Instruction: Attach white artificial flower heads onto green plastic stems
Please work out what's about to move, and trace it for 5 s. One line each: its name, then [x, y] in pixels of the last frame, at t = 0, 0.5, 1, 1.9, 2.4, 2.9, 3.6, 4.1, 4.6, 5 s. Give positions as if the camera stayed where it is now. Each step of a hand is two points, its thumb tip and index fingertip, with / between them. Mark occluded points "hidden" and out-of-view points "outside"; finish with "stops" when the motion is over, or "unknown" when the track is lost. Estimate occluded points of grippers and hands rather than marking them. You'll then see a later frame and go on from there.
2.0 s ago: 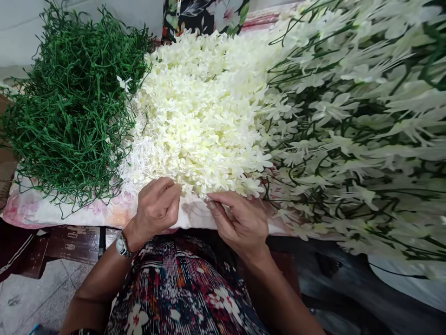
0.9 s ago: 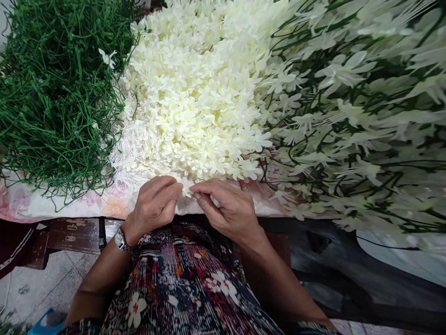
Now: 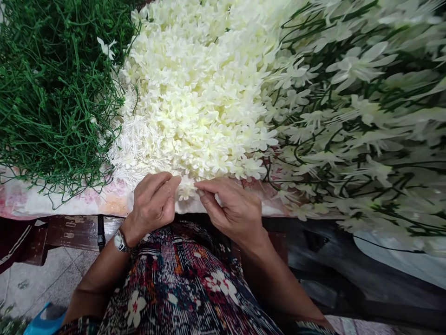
small white flower head: [186, 190] [182, 193] [174, 202] [179, 212] [178, 215] [183, 206] [182, 203] [182, 207] [181, 213] [174, 217]
branched green plastic stem: hidden hidden hidden hidden hidden hidden [110, 155] [119, 181] [109, 217] [153, 235]
large white flower head: hidden hidden [211, 216] [200, 213] [201, 216] [205, 209] [206, 209] [205, 213] [203, 216] [193, 213]
left hand: [170, 190]/[182, 180] [183, 198]/[186, 193] [170, 203]/[177, 199] [176, 208]/[184, 209] [179, 213]/[183, 214] [161, 203]/[166, 195] [99, 167]/[105, 163] [109, 188]/[114, 185] [100, 223]/[102, 219] [141, 229]/[146, 230]
right hand: [203, 193]/[195, 187] [194, 206]/[185, 198] [192, 212]/[184, 208] [184, 211]/[179, 202] [185, 216]/[177, 207] [191, 204]/[185, 204] [189, 203]/[185, 202] [190, 208]/[185, 206] [188, 213]/[183, 212] [178, 214]/[175, 215]

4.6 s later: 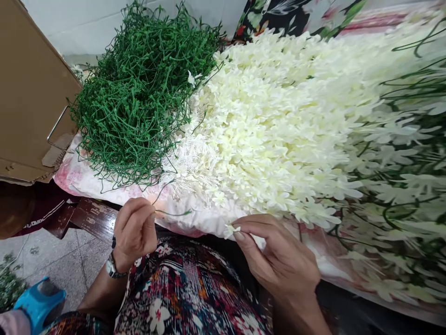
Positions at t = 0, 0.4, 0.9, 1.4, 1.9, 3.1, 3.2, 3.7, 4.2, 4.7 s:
small white flower head: [231, 231] [227, 232] [223, 231] [227, 235] [222, 238] [221, 232] [221, 232] [219, 230] [217, 228] [217, 225]
branched green plastic stem: [161, 210] [197, 242] [207, 222] [202, 226] [200, 240] [203, 240] [203, 240] [203, 237] [195, 230] [198, 232]
large white flower head: [259, 242] [251, 234] [247, 238] [253, 241] hidden hidden hidden hidden hidden hidden
left hand: [151, 213]/[157, 209] [185, 231]/[192, 234] [212, 228]/[217, 224] [212, 226]/[219, 228] [208, 230]/[218, 229] [207, 226]/[217, 232] [208, 226]/[217, 232] [209, 226]/[216, 231] [209, 225]/[216, 226] [207, 223]/[215, 226]
right hand: [237, 234]/[235, 231] [231, 231]/[230, 230] [229, 234]/[226, 233] [231, 238]/[230, 234] [228, 241]/[224, 238] [223, 234]/[222, 231] [222, 233]/[222, 230] [221, 231]/[219, 228] stops

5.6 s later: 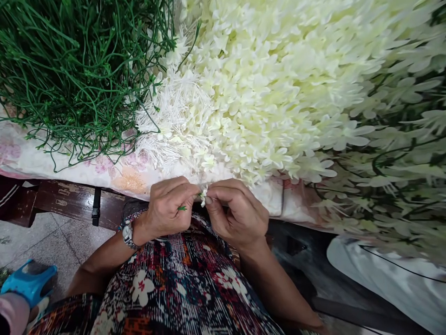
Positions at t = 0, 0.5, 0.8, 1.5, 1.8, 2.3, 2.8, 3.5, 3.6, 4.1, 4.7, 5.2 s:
branched green plastic stem: [184, 207] [182, 204] [182, 204] [176, 194] [176, 192] [177, 192] [180, 190] [179, 214] [178, 215] [179, 212] [177, 199] [180, 196]
right hand: [206, 197]/[206, 197] [203, 196]/[202, 194] [202, 195]/[202, 193] [206, 200]/[210, 192] [207, 200]/[206, 199] [206, 199]/[203, 200] [202, 195]/[201, 196] [211, 208]/[210, 197] [211, 204]/[210, 197] [213, 198]/[210, 199] [211, 202]/[207, 201] [210, 197]/[206, 196]

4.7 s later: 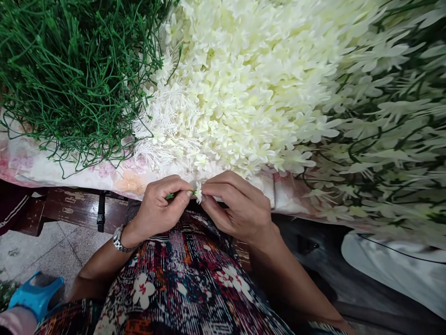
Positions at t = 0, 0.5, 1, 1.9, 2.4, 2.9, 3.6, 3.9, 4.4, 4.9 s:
small white flower head: [198, 193] [196, 189] [196, 189] [194, 190] [196, 190] [194, 188] [191, 183] [191, 185] [192, 193] [192, 190]
branched green plastic stem: [174, 195] [177, 194] [180, 194] [167, 187] [164, 188] [168, 193] [168, 189] stops
left hand: [190, 192]/[196, 197] [191, 189]/[194, 196] [192, 189]/[194, 198] [192, 188]/[189, 199] [192, 190]/[194, 195] [190, 187]/[192, 194] [187, 183]/[191, 192] [188, 185]/[189, 191] [190, 191]/[188, 195] [190, 188]/[190, 196]
right hand: [205, 196]/[199, 196] [204, 193]/[199, 191] [204, 191]/[198, 191] [203, 194]/[196, 192] [205, 197]/[199, 192] [202, 191]/[197, 190] [197, 187]/[191, 187] [199, 192]/[194, 187] [201, 199]/[196, 196] [198, 195]/[193, 193]

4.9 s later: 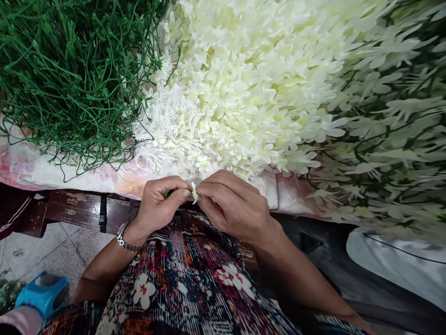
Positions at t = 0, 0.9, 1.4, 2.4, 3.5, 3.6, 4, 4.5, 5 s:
small white flower head: [194, 193] hidden hidden [201, 197] [185, 188] [190, 190] [187, 185] [189, 189] [194, 188]
branched green plastic stem: [167, 193] hidden hidden [177, 210] [168, 198] [175, 195] [171, 189] [176, 205] [171, 204]
large white flower head: hidden hidden hidden [183, 242] [168, 231] [172, 229] [170, 225] [185, 235] [182, 238]
left hand: [192, 191]/[192, 199] [198, 217]/[222, 178] [195, 207]/[217, 205] [197, 200]/[201, 197] [177, 190]/[181, 193] [179, 189]/[184, 194] [179, 187]/[182, 190] [182, 191]/[187, 193] [186, 193]/[194, 186]
right hand: [200, 198]/[195, 197] [211, 221]/[206, 219] [209, 215]/[210, 207] [209, 199]/[210, 199] [199, 170]/[193, 171] [198, 170]/[195, 173] [209, 174]/[203, 174] [201, 187]/[197, 191] [203, 192]/[197, 191]

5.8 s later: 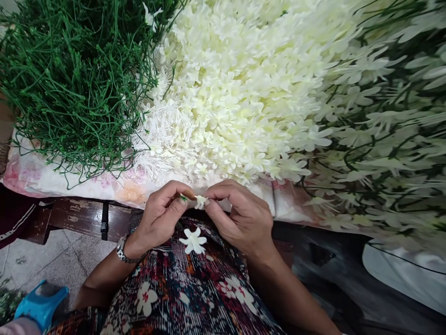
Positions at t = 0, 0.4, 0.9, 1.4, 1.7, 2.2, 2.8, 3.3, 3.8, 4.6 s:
small white flower head: [201, 202] [210, 216] [209, 208] [205, 208] [203, 210] [202, 209] [196, 203] stops
branched green plastic stem: [184, 197] [192, 203] [199, 202] [197, 202] [197, 206] [196, 205] [191, 201] [193, 201] [193, 205] [190, 203]
large white flower head: [193, 241] [193, 243] [197, 245] [189, 242] [189, 243] [191, 243] [182, 240] [188, 241] [192, 242] [176, 244]
left hand: [187, 197]/[196, 198] [192, 204]/[204, 200] [195, 206]/[208, 199] [195, 203]/[201, 209] [196, 205]/[200, 212] [196, 204]/[198, 211] [191, 200]/[194, 209] [190, 201]/[196, 209] [190, 200]/[194, 212] [190, 202]/[195, 208]
right hand: [208, 202]/[205, 200] [221, 213]/[216, 214] [218, 207]/[214, 210] [212, 206]/[207, 207] [210, 208]/[207, 210] [206, 206]/[206, 208] [204, 205]/[201, 205] [204, 206]/[199, 207] [203, 203]/[197, 205] [203, 209]/[197, 206]

